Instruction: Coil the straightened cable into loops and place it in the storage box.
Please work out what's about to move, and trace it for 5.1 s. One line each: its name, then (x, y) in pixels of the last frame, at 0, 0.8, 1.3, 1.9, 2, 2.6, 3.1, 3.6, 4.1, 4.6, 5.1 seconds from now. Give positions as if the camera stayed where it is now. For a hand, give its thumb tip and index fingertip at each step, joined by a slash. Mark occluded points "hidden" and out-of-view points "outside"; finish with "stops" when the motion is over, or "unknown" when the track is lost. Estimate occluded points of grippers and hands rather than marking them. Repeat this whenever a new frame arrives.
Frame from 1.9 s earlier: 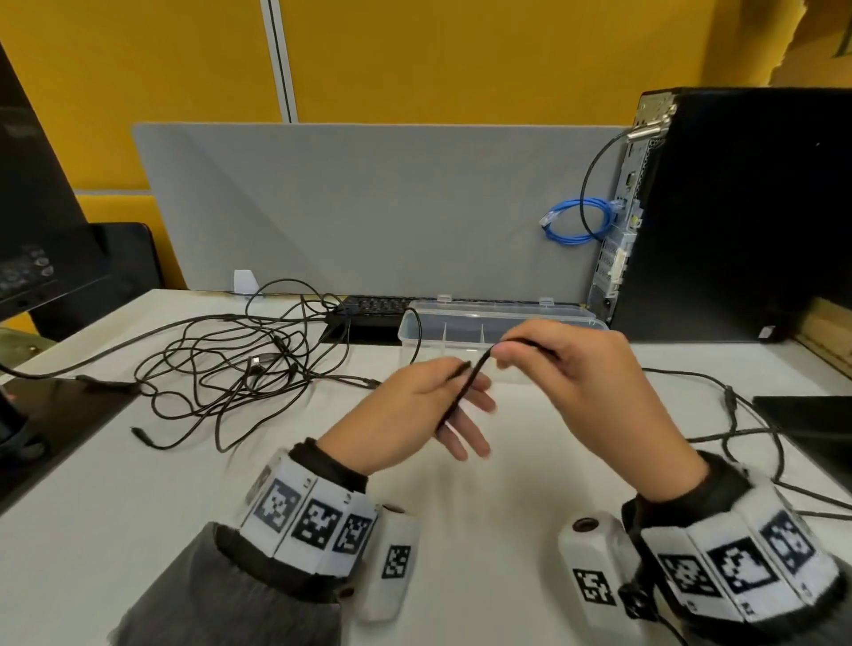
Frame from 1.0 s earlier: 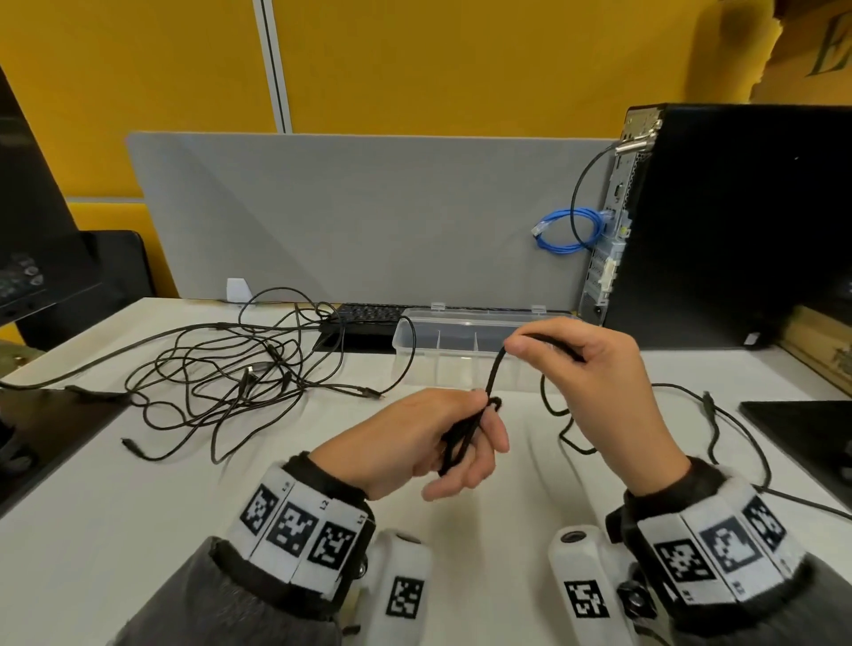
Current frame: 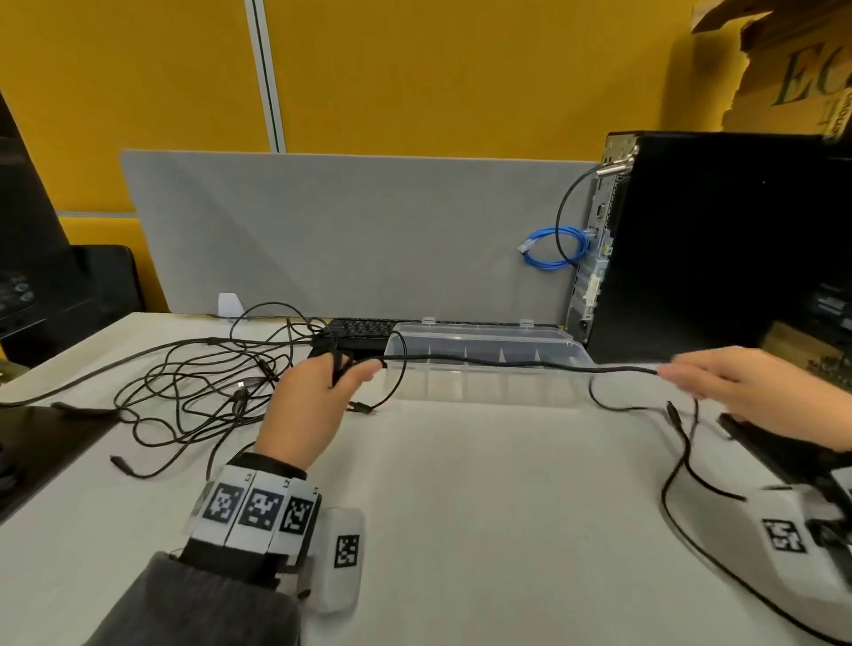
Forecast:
thick black cable: (439, 360) (391, 395) (408, 392) (403, 347) (415, 344) (388, 379) (373, 390) (390, 329) (342, 354) (407, 422) (344, 378)
left hand: (377, 356)/(367, 382) (392, 341)/(416, 328) (412, 400)/(392, 373) (257, 335)/(245, 351) (274, 338)/(265, 360) (408, 372)/(416, 422) (378, 337)/(407, 331) (273, 322)/(279, 342) (361, 355)/(369, 386) (415, 395)/(406, 446) (340, 328)/(379, 313)
right hand: (648, 366)/(663, 395) (409, 459)/(403, 467) (532, 389)/(561, 413) (685, 361)/(686, 346) (729, 356)/(733, 341) (445, 360)/(430, 370) (394, 507)/(398, 528) (643, 374)/(662, 397) (454, 409)/(447, 329) (467, 357)/(463, 346) (403, 420)/(381, 431)

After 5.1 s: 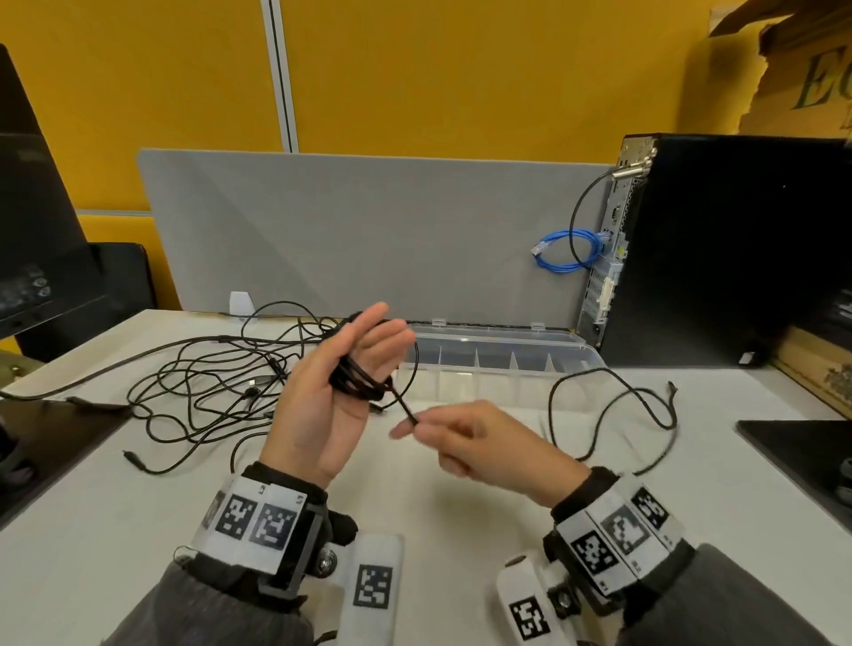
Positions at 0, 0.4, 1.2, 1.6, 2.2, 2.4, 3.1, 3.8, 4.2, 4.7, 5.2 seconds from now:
thick black cable: (359, 377) (429, 425) (389, 369) (394, 389) (404, 394) (398, 386) (444, 258) (485, 280) (464, 290) (501, 331) (509, 310)
left hand: (357, 327)/(396, 312) (474, 447)/(454, 460) (386, 345)/(406, 379) (384, 339)/(435, 331) (401, 342)/(458, 350) (454, 397)/(461, 385) (439, 207)/(484, 201) (490, 225)/(504, 270) (521, 305)/(480, 330) (521, 316)/(480, 353) (505, 281)/(501, 287)
right hand: (417, 421)/(394, 431) (442, 403)/(454, 407) (489, 405)/(479, 315) (420, 460)/(388, 471) (451, 459)/(422, 471) (436, 467)/(434, 491) (467, 326)/(436, 329) (504, 305)/(479, 317) (495, 303)/(489, 310) (503, 276)/(481, 312) (533, 266)/(516, 293)

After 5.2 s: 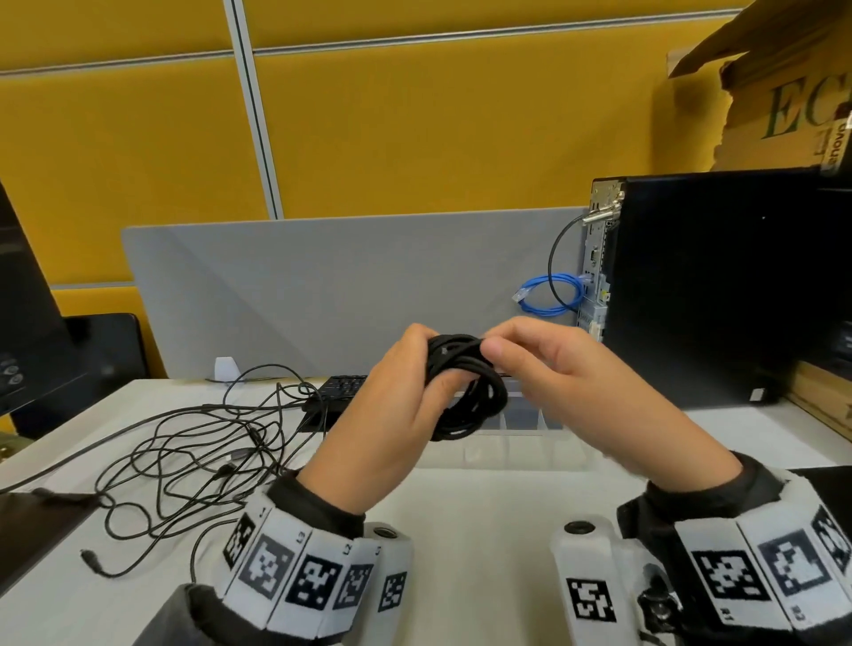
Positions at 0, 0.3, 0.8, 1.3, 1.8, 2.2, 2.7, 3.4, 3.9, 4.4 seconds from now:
thick black cable: (463, 386) (456, 379) (465, 376) (464, 376) (451, 370) (461, 380) (410, 336) (493, 400) (471, 383) (466, 382)
left hand: (457, 356)/(455, 361) (449, 333)/(449, 371) (450, 318)/(450, 376) (454, 331)/(470, 378) (438, 335)/(462, 370) (449, 341)/(451, 384) (412, 320)/(408, 317) (486, 331)/(486, 386) (466, 338)/(469, 374) (455, 331)/(480, 354)
right hand: (483, 339)/(471, 366) (536, 331)/(529, 344) (508, 325)/(479, 320) (470, 349)/(447, 344) (438, 393)/(445, 329) (460, 349)/(432, 329) (507, 376)/(464, 354) (522, 316)/(503, 330) (497, 335)/(487, 313) (488, 347)/(459, 361)

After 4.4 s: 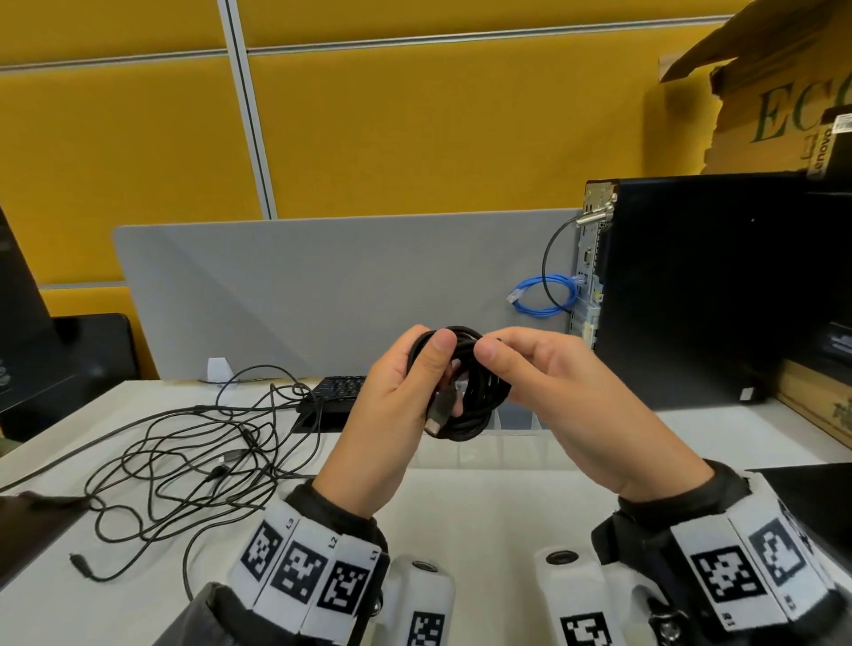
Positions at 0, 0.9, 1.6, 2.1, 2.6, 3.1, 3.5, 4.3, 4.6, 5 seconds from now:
thick black cable: (461, 382) (434, 350) (445, 390) (434, 376) (396, 392) (429, 396) (443, 379) (434, 392) (437, 433) (405, 375)
left hand: (450, 331)/(475, 354) (444, 325)/(428, 357) (473, 389)/(470, 322) (484, 360)/(490, 326) (396, 338)/(399, 373) (458, 395)/(454, 367) (432, 328)/(470, 328) (499, 441)/(480, 356) (495, 478)/(490, 438) (434, 379)/(437, 367)
right hand: (483, 347)/(454, 361) (436, 383)/(418, 392) (447, 372)/(457, 404) (460, 339)/(446, 389) (391, 402)/(392, 403) (487, 348)/(485, 350) (492, 339)/(473, 336) (459, 383)/(431, 367) (429, 435)/(402, 412) (404, 357)/(391, 349)

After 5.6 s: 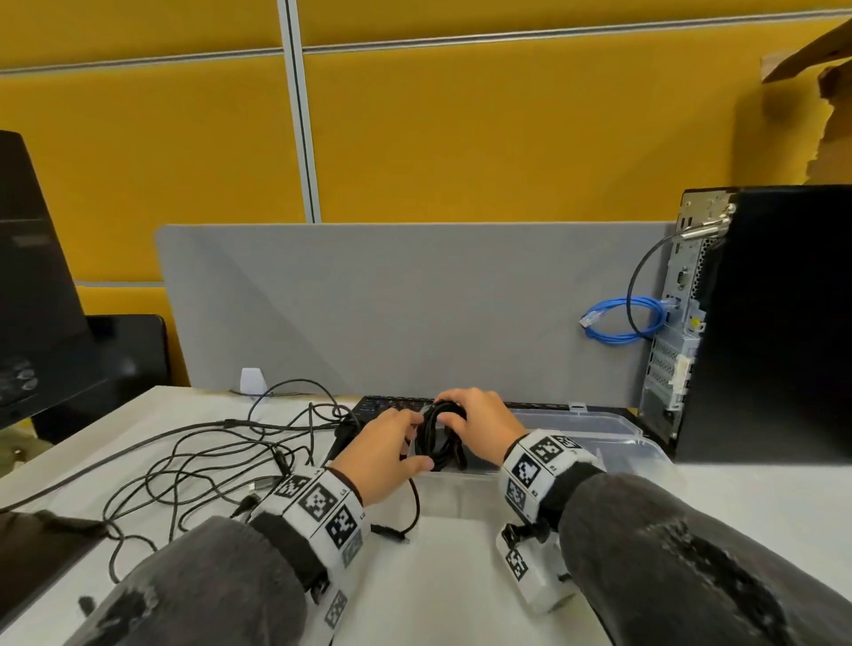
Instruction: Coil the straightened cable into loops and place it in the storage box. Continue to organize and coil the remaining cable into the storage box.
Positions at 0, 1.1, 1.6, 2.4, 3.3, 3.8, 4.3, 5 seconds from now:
thick black cable: (442, 434) (443, 458) (444, 464) hidden (452, 515) stops
thin black cable: (253, 464) (253, 464) (253, 464) (383, 489) (497, 464) (439, 497) (501, 488) (607, 406)
tangled black cable: (176, 490) (176, 490) (176, 490) (176, 490) (218, 569) outside stops
left hand: (437, 453)/(428, 409) (431, 460)/(429, 467) (436, 465)/(430, 467) (382, 483)/(412, 458) (287, 477)/(274, 502) (428, 461)/(408, 471) (357, 421)/(332, 461) (524, 370)/(575, 348)
right hand: (440, 411)/(432, 401) (447, 441)/(430, 434) (464, 444)/(450, 448) (390, 520)/(397, 505) outside (449, 481)/(464, 546) (822, 343)/outside (595, 540)/(562, 522)

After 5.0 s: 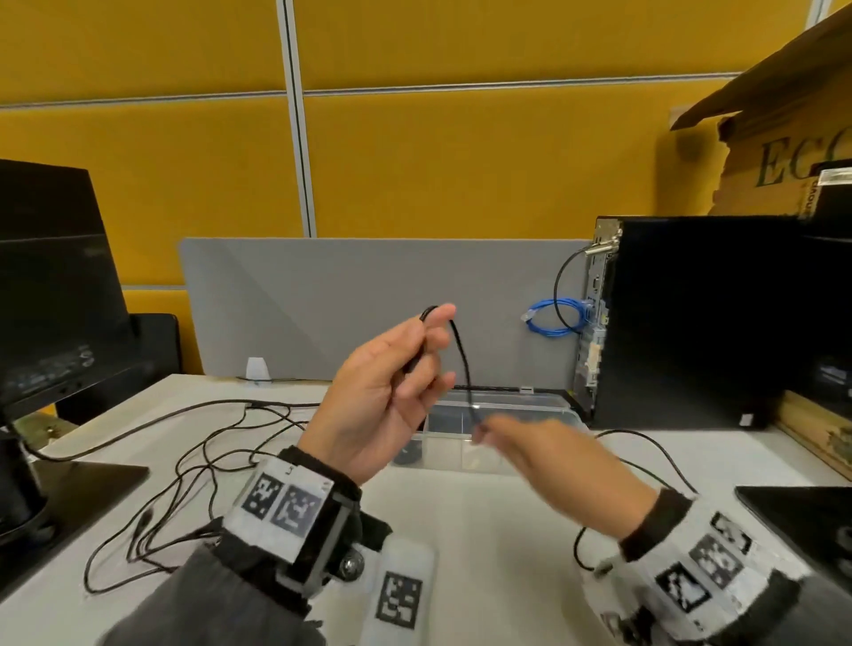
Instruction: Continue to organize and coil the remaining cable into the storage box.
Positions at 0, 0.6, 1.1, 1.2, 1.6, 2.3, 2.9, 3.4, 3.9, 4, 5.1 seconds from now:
thin black cable: (455, 340) (441, 370) (434, 373) (431, 370) (442, 358) (424, 371) (459, 435) (350, 354) (355, 376) (398, 386) (439, 421)
left hand: (424, 326)/(454, 317) (435, 344)/(461, 333) (432, 347)/(460, 342) (442, 366)/(456, 377) (459, 348)/(480, 347) (457, 367)/(456, 400) (477, 403)/(464, 461) (318, 321)/(349, 336) (335, 338)/(364, 370) (386, 343)/(410, 387) (477, 421)/(458, 451)
right hand: (485, 440)/(469, 435) (472, 468)/(475, 494) (443, 473)/(428, 495) (448, 456)/(451, 489) (463, 462)/(451, 473) (469, 436)/(473, 458) (487, 395)/(479, 409) (545, 401)/(563, 435) (566, 421)/(575, 374) (505, 411)/(505, 353) (480, 397)/(471, 407)

